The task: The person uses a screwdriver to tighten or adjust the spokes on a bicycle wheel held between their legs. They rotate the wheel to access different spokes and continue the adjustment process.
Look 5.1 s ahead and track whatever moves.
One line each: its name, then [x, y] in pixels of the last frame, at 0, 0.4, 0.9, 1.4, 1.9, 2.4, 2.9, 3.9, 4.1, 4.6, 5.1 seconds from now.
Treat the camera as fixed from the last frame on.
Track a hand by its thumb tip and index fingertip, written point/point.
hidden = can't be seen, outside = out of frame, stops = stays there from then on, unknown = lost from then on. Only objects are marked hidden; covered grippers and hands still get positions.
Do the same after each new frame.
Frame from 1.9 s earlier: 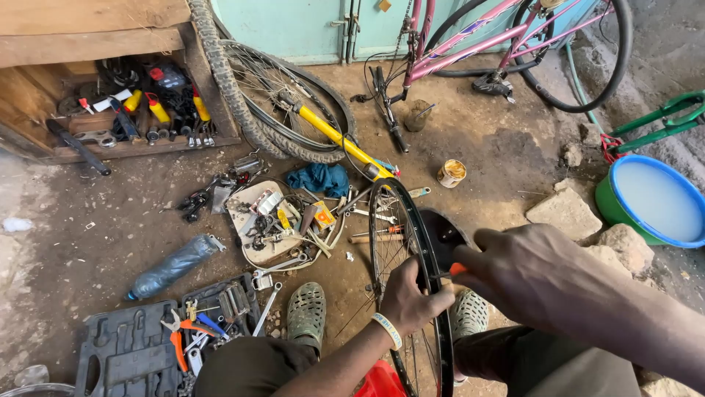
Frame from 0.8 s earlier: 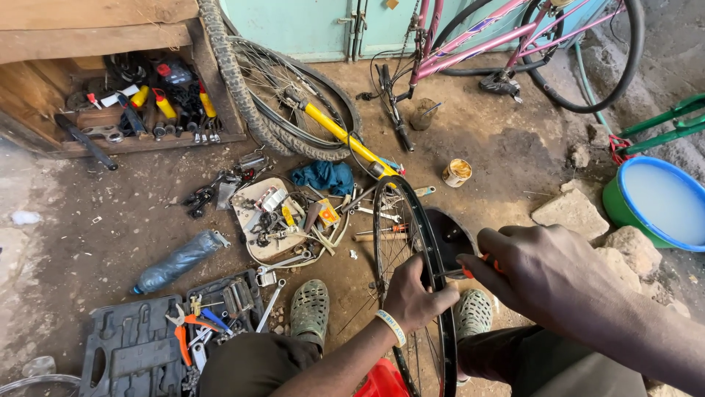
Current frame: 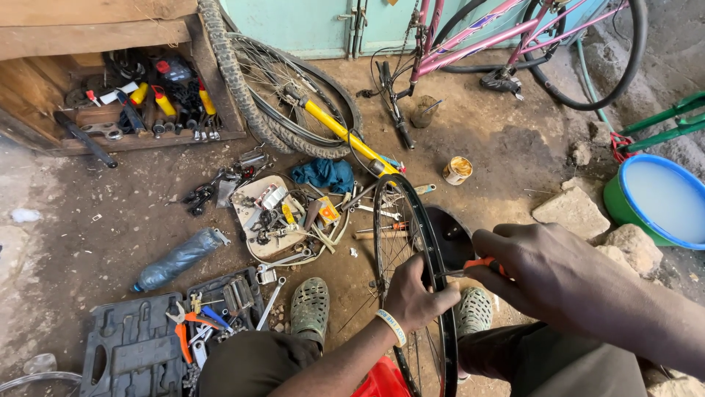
right hand: [466, 276]/[494, 268] [468, 267]/[496, 263] [468, 271]/[496, 265] [456, 281]/[492, 259] [460, 278]/[485, 250] [467, 271]/[512, 266] [471, 277]/[492, 265] [475, 272]/[495, 262] [474, 272]/[497, 264] [469, 266]/[496, 260] [469, 278]/[461, 261]

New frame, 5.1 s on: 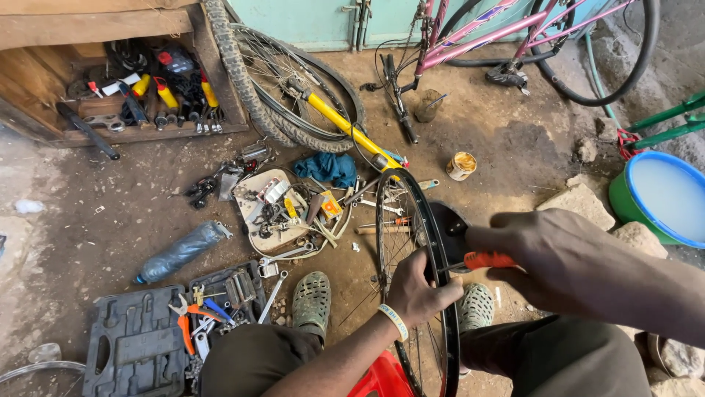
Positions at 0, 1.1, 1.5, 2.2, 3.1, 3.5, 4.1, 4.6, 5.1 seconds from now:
right hand: [474, 275]/[465, 257] [478, 278]/[503, 249] [479, 271]/[489, 254] [486, 269]/[482, 256] [488, 268]/[479, 257] [510, 267]/[489, 274] [482, 281]/[468, 258] [480, 274]/[517, 256] [493, 257]/[478, 261]

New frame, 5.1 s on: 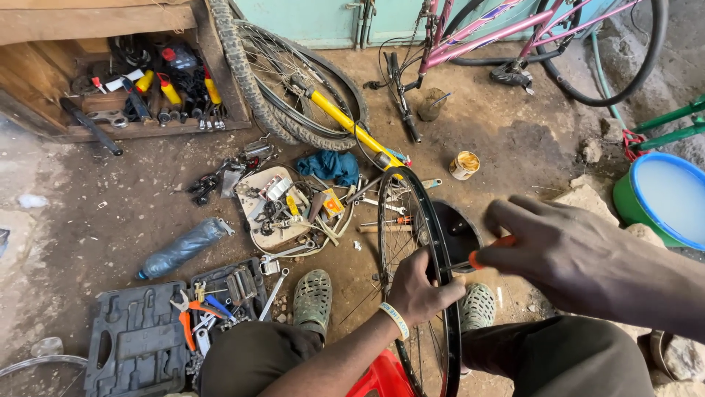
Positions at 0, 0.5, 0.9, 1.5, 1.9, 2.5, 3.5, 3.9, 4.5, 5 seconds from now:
black bicycle wheel without tire: [420, 283] [420, 284] [420, 282] [426, 278] [437, 261] [443, 255] [450, 250] stops
orange-handled screwdriver: [479, 257] [479, 255] [483, 253] [484, 281] [476, 275] [473, 266] [476, 261] [470, 219] [484, 252] [485, 223]
left hand: [465, 281]/[456, 267] [464, 282]/[454, 275] [468, 281]/[456, 272] [435, 286]/[439, 280] [444, 263]/[455, 251] [445, 261]/[455, 261] [456, 254]/[457, 255] [456, 248]/[451, 252] [461, 231]/[455, 228] [459, 239]/[462, 234]
right hand: [498, 256]/[482, 260] [487, 277]/[470, 248] [514, 255]/[490, 262] [470, 227]/[468, 225] [443, 219]/[449, 229] [453, 208]/[459, 223] [455, 205]/[460, 218] [447, 201]/[454, 214] [464, 211]/[463, 206] [455, 211]/[457, 218]

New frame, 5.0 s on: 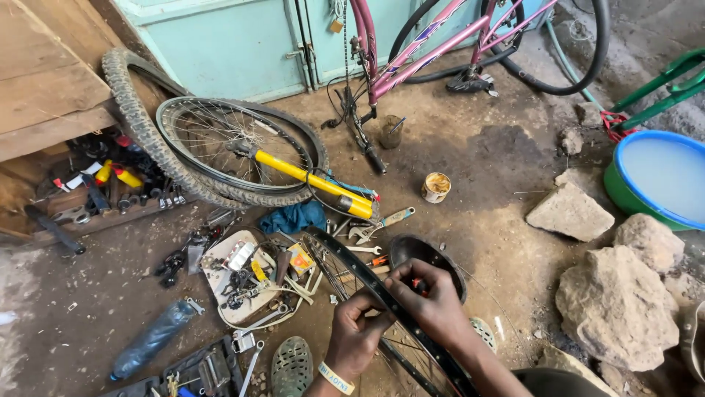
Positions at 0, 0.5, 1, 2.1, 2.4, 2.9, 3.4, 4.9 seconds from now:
black bicycle wheel without tire: [391, 325] [377, 322] [379, 324] [377, 342] [373, 355] [377, 362] [385, 346] [387, 338]
orange-handled screwdriver: [421, 289] [425, 296] hidden hidden hidden [443, 345] [444, 347] hidden
left hand: [396, 313]/[398, 306] [396, 307]/[386, 305] [401, 322]/[392, 319] [406, 339]/[402, 335] [401, 351]/[399, 348] [408, 343]/[403, 342] [406, 338]/[404, 333] [405, 341]/[407, 341]
right hand: [386, 281]/[390, 287] [391, 289]/[390, 290] [395, 318]/[395, 318] [410, 340]/[405, 341] [405, 351]/[403, 348] [416, 343]/[417, 318] [412, 331]/[412, 336] [414, 355]/[408, 343]

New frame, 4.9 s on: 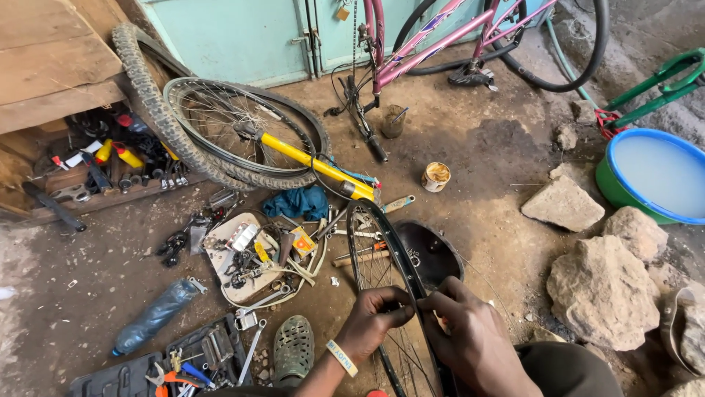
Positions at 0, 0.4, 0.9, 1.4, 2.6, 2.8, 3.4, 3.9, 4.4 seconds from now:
black bicycle wheel without tire: [399, 307] [389, 308] [391, 291] [390, 280] [393, 285] [393, 279] [399, 281] [399, 272] [397, 273]
orange-handled screwdriver: hidden [444, 333] [428, 315] [440, 295] [437, 277] stops
left hand: [416, 310]/[418, 309] [387, 292]/[387, 280] [402, 304]/[403, 302] [406, 303]/[411, 297] [412, 293]/[416, 291] [406, 294]/[413, 287] [416, 286]/[419, 282] [399, 293]/[409, 285] [413, 286]/[409, 276]
right hand: [425, 321]/[419, 310] [423, 297]/[423, 300] [433, 282]/[432, 284] [445, 259]/[444, 261] [396, 231]/[401, 241] [398, 228]/[400, 241] [402, 225]/[413, 244] [407, 221]/[411, 236] [405, 218]/[417, 240]

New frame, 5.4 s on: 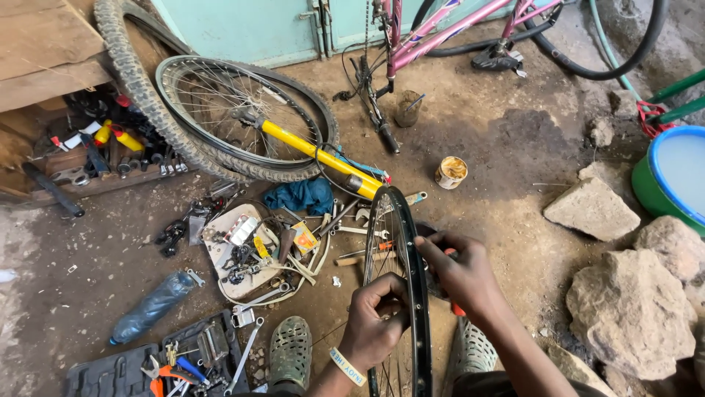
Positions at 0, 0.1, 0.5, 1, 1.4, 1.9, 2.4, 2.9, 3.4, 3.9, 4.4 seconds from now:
black bicycle wheel without tire: [398, 298] [396, 298] [395, 315] [381, 322] [378, 323] [379, 325] [379, 326] [379, 334] [380, 337] stops
orange-handled screwdriver: [458, 309] [469, 307] [479, 346] [419, 360] [394, 375] [387, 381] [444, 347] [433, 337] [433, 348] [423, 345] [426, 340]
left hand: [410, 315]/[413, 306] [416, 309]/[415, 305] [422, 327]/[426, 321] [416, 327]/[416, 325] [415, 328]/[414, 325] [416, 328]/[414, 326] [416, 325]/[413, 322] [411, 322]/[410, 319] [403, 326]/[408, 322] stops
right hand: [417, 238]/[420, 255] [429, 242]/[432, 251] [579, 297]/[541, 303] [480, 339]/[464, 338] outside/[436, 363] outside/[430, 375] [410, 346]/[434, 318] [506, 347]/[439, 353] [438, 366]/[446, 345] [423, 360]/[443, 344] [426, 355]/[449, 341]

